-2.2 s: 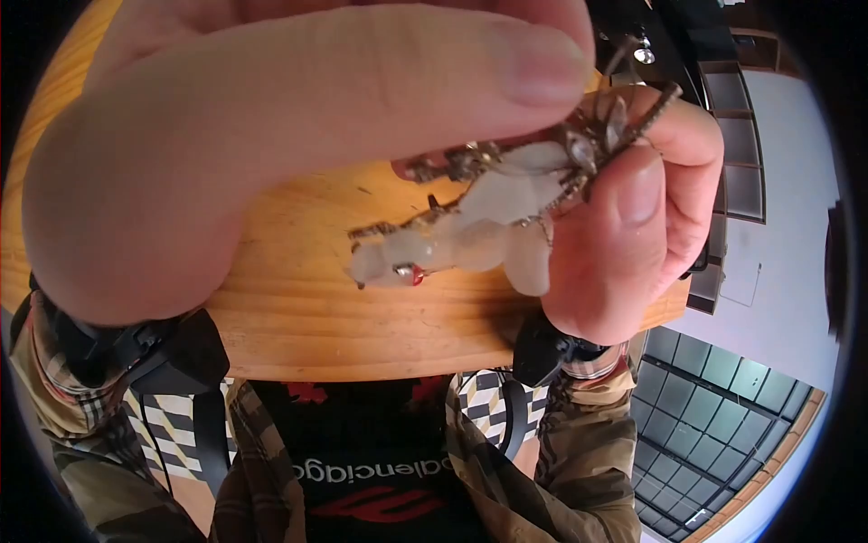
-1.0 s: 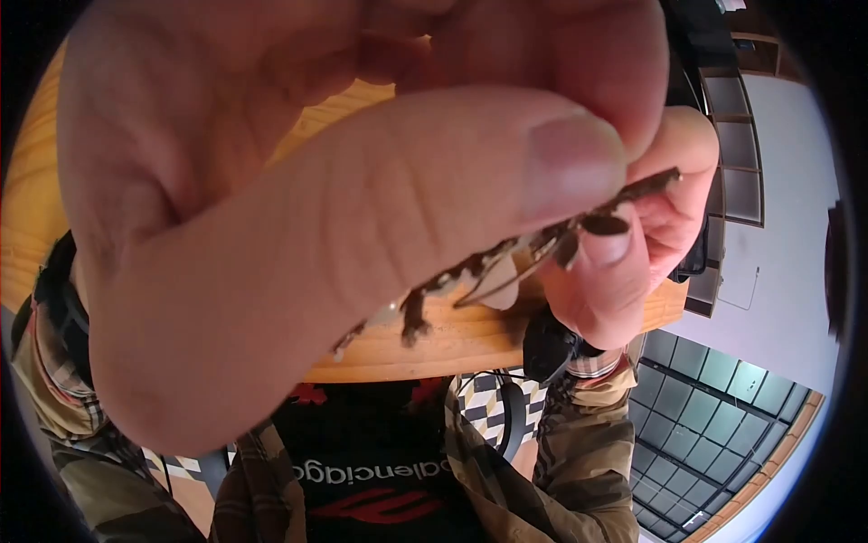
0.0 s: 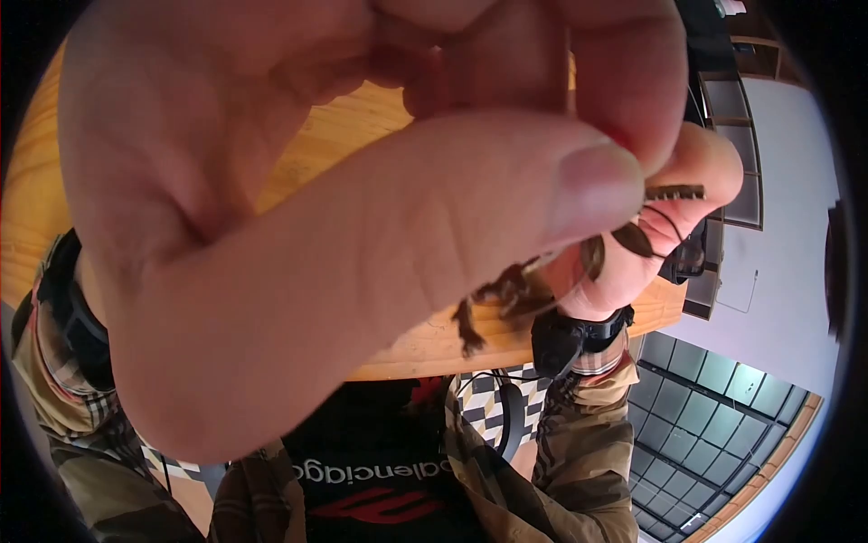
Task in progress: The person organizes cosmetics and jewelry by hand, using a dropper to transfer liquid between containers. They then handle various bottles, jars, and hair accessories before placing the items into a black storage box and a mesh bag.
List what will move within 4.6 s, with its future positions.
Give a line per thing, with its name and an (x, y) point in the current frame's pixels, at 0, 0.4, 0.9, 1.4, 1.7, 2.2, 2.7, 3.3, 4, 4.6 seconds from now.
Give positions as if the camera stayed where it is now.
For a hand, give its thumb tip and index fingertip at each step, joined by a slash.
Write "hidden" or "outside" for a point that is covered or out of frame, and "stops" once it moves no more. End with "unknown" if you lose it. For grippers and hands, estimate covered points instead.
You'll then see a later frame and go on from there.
gold branch brooch with white petals and red bead: (536, 271) (600, 252) (581, 274) (574, 245) (561, 249) (570, 251) (562, 259) (553, 266) (540, 267) (562, 135)
left hand: (487, 79)/(489, 71) (486, 85)/(490, 67) (487, 87)/(487, 57) (489, 93)/(489, 53) (497, 103)/(490, 52) (504, 112)/(493, 50) (506, 117)/(492, 43) (503, 128)/(486, 40) (493, 153)/(474, 39) (492, 160)/(465, 30)
right hand: (590, 160)/(604, 136) (590, 211)/(627, 195) (664, 294)/(635, 145) (672, 223)/(579, 157) (641, 265)/(637, 171) (640, 257)/(687, 224) (707, 214)/(611, 141) (623, 189)/(593, 193) (598, 250)/(648, 210) (633, 311)/(664, 208)

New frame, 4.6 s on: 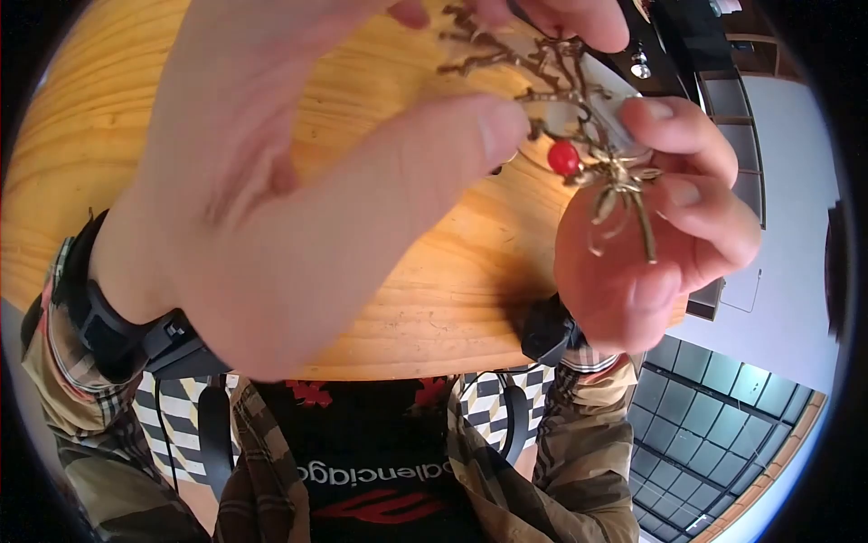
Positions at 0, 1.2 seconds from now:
gold branch brooch with white petals and red bead: (570, 115) (504, 308)
left hand: (502, 142)/(471, 20) (497, 370)/(617, 162)
right hand: (648, 289)/(673, 186) (577, 344)/(573, 270)

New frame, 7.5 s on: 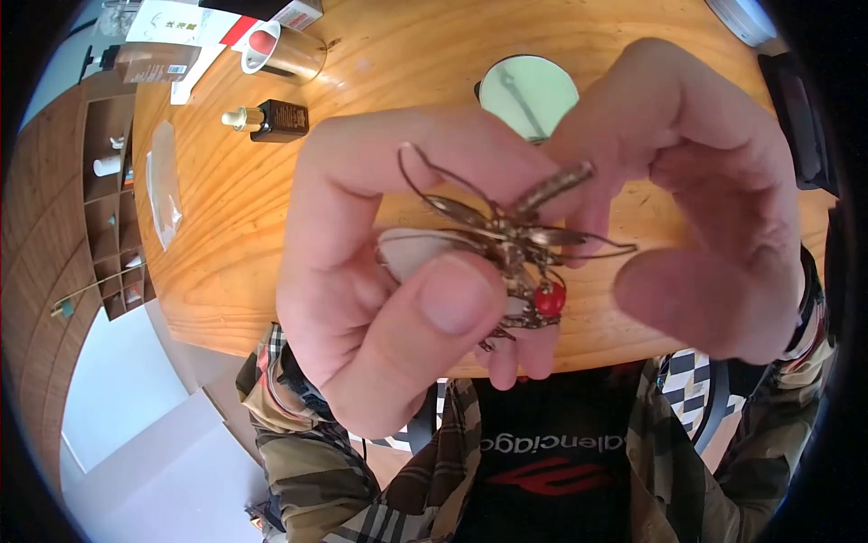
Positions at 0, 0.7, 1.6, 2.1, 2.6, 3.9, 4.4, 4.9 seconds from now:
gold branch brooch with white petals and red bead: (495, 251) (505, 255) (533, 275) (530, 269) (518, 253) (565, 308) (558, 322) (561, 327)
left hand: (481, 406)/(444, 163) (421, 292)/(409, 148) (355, 381)/(318, 161) (357, 399)/(305, 181) (374, 348)/(305, 166) (285, 397)/(285, 199) (347, 436)/(319, 240) (409, 434)/(364, 250)
right hand: (613, 296)/(589, 174) (583, 333)/(563, 259) (572, 356)/(592, 270) (567, 344)/(599, 278) (599, 345)/(596, 229) (614, 325)/(637, 244) (629, 324)/(621, 247) (643, 327)/(640, 243)

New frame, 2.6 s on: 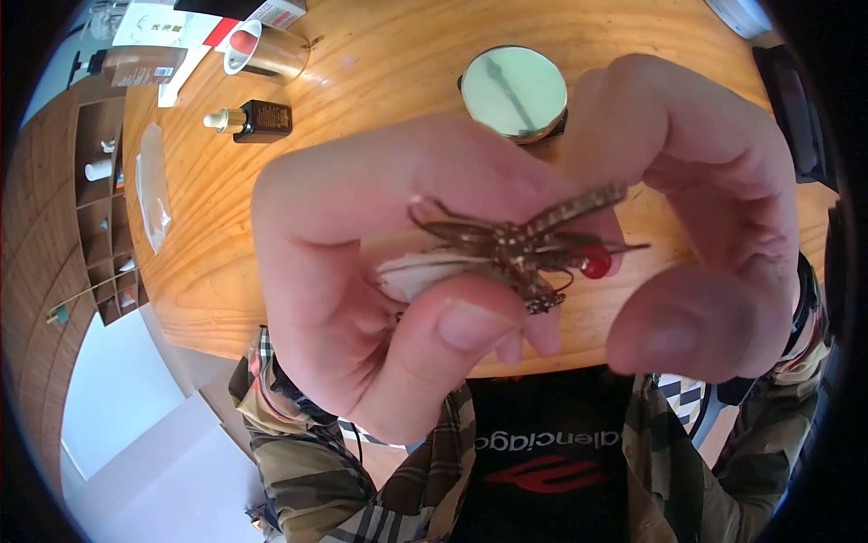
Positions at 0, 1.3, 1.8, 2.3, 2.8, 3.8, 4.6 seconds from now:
gold branch brooch with white petals and red bead: (502, 258) (553, 318) (544, 335) (549, 336) (542, 325) (580, 316) (596, 322)
left hand: (344, 365)/(281, 170) (260, 414)/(261, 205) (323, 453)/(295, 247) (385, 453)/(339, 257) (416, 445)/(359, 274) (428, 269)/(308, 211) (401, 283)/(301, 246)
right hand: (591, 353)/(587, 230) (607, 331)/(631, 244) (622, 333)/(614, 250) (637, 331)/(635, 244) (614, 306)/(608, 278) (635, 274)/(627, 202) (615, 257)/(601, 183)

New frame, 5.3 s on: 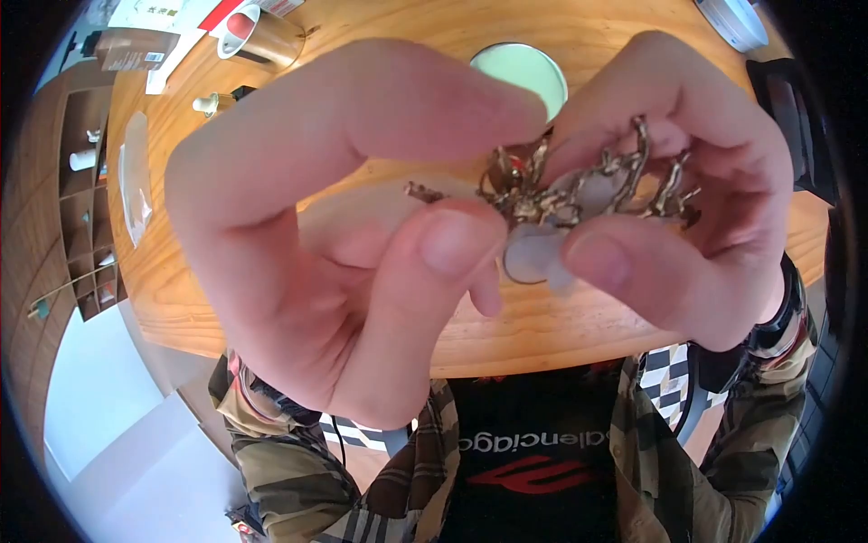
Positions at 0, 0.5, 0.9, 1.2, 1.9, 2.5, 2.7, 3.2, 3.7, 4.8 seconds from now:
gold branch brooch with white petals and red bead: (563, 201) (603, 189) (606, 215) (612, 217) (544, 203) (533, 176) (536, 180) (569, 163) (574, 184) (608, 173)
left hand: (346, 230)/(231, 106) (352, 214)/(202, 106) (449, 208)/(318, 71) (435, 181)/(333, 77) (385, 196)/(309, 92) (331, 235)/(278, 82) (394, 247)/(323, 73) (290, 203)/(257, 133) (414, 275)/(327, 161) (450, 195)/(440, 110)
right hand: (594, 271)/(580, 161) (631, 221)/(625, 131) (618, 269)/(633, 158) (604, 268)/(620, 171) (592, 241)/(595, 171) (630, 239)/(595, 227) (680, 326)/(633, 176) (654, 233)/(627, 169) (628, 223)/(625, 172) (631, 200)/(629, 161)

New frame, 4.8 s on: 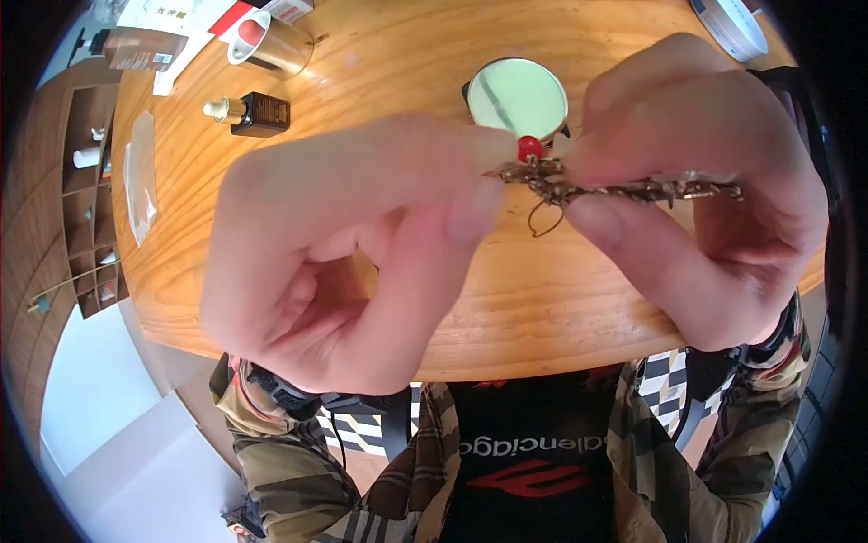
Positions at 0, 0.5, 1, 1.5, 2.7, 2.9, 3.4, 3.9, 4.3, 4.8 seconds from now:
gold branch brooch with white petals and red bead: (597, 187) (608, 175) (603, 190) (606, 197) (609, 200) (609, 200) (611, 199) (609, 202) (615, 209) (613, 212)
left hand: (448, 208)/(439, 130) (453, 193)/(432, 125) (463, 203)/(426, 139) (486, 212)/(423, 138) (496, 227)/(432, 150) (496, 236)/(445, 161) (494, 225)/(439, 160) (495, 220)/(438, 149) (496, 236)/(434, 135) (523, 340)/(337, 78)
right hand: (623, 211)/(618, 175) (588, 206)/(591, 167) (598, 221)/(609, 164) (595, 237)/(606, 182) (586, 237)/(587, 193) (596, 222)/(614, 170) (585, 239)/(586, 196) (598, 237)/(603, 193) (608, 239)/(611, 197) (628, 262)/(642, 190)

